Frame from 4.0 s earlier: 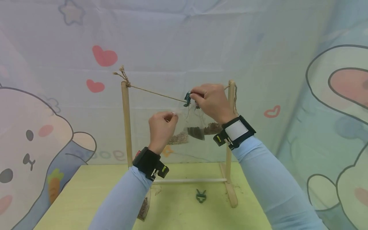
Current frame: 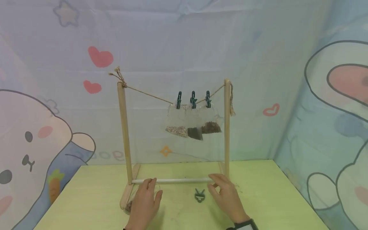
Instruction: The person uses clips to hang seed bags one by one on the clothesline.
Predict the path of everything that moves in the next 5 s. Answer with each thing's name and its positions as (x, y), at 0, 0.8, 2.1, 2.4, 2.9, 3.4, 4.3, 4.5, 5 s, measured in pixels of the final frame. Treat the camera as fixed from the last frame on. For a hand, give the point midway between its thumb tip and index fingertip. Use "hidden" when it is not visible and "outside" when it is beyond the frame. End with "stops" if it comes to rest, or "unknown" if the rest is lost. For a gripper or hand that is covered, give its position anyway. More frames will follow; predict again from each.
green plastic clip: (200, 195) (200, 195) (200, 195) (201, 195) (194, 183) (188, 182) (192, 189) (194, 188) (201, 188)
mesh bag of brown seeds: (129, 206) (129, 206) (129, 206) (129, 206) (129, 206) (129, 206) (129, 206) (129, 206) (137, 207)
left hand: (166, 179) (161, 180) (197, 196) (195, 196) (195, 180) (194, 176) (199, 183) (197, 182) (161, 174)
right hand: (211, 175) (198, 180) (206, 193) (207, 194) (200, 183) (194, 182) (200, 181) (201, 181) (207, 180)

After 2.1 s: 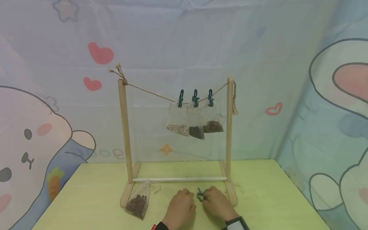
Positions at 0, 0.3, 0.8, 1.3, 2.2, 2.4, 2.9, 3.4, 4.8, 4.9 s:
green plastic clip: (201, 195) (202, 194) (196, 183) (190, 182) (194, 189) (196, 188) (203, 187) (204, 191) (201, 183) (200, 181)
mesh bag of brown seeds: (138, 203) (138, 203) (138, 203) (138, 203) (138, 203) (138, 203) (141, 206) (143, 208) (150, 201) (151, 199)
left hand: (198, 195) (196, 195) (196, 180) (195, 175) (201, 183) (198, 181) (161, 173) (154, 178) (160, 181) (160, 178)
right hand: (207, 193) (208, 194) (201, 182) (195, 181) (201, 180) (203, 180) (208, 179) (209, 181) (208, 175) (208, 173)

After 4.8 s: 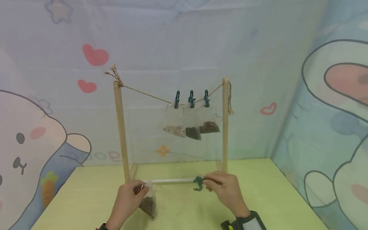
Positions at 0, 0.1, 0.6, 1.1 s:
green plastic clip: (198, 183) (198, 181) (190, 155) (179, 121)
mesh bag of brown seeds: (148, 203) (148, 201) (154, 176) (155, 154)
left hand: (157, 182) (158, 179) (160, 157) (161, 134)
right hand: (206, 175) (205, 173) (200, 151) (190, 118)

